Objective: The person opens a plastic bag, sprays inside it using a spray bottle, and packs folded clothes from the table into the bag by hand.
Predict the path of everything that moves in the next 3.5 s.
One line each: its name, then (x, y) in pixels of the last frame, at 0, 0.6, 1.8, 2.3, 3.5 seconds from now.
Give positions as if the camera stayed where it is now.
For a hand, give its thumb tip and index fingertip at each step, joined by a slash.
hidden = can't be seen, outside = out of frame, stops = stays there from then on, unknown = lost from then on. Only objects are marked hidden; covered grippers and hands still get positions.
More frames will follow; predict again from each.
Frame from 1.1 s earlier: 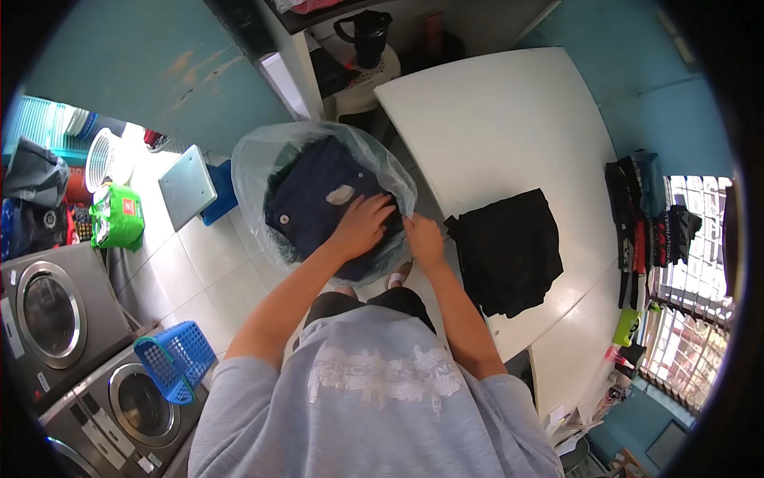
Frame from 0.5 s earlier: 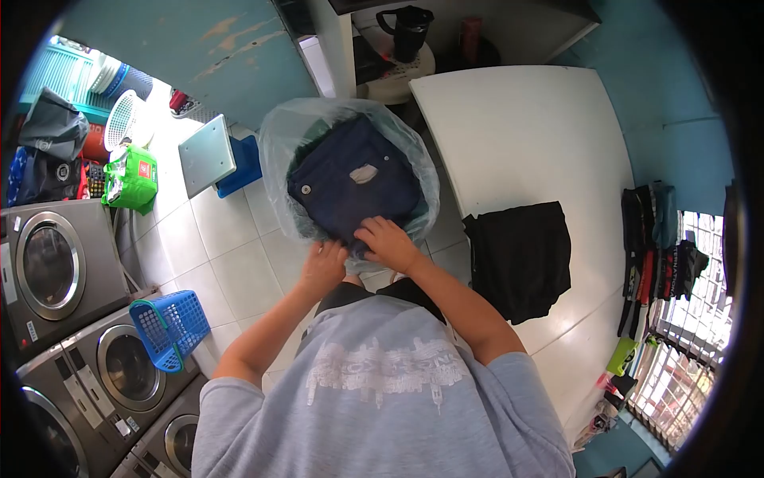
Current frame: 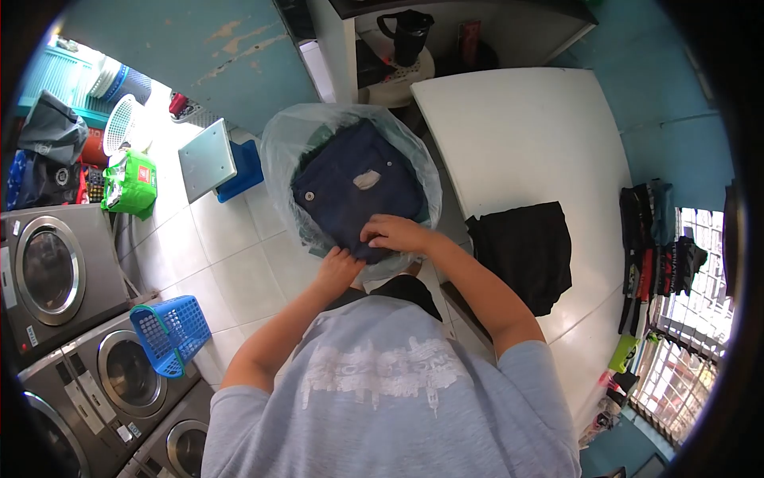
translucent plastic bag: (351, 191) (358, 197) (357, 186) (366, 201) (360, 196)
left hand: (353, 270)/(359, 264) (361, 282)/(363, 264) (311, 172)/(303, 134) (360, 135)/(365, 128) (314, 166)/(332, 142)
right hand: (376, 251)/(365, 238) (361, 252)/(353, 246) (349, 194)/(342, 177) (343, 194)/(350, 157) (456, 161)/(461, 162)

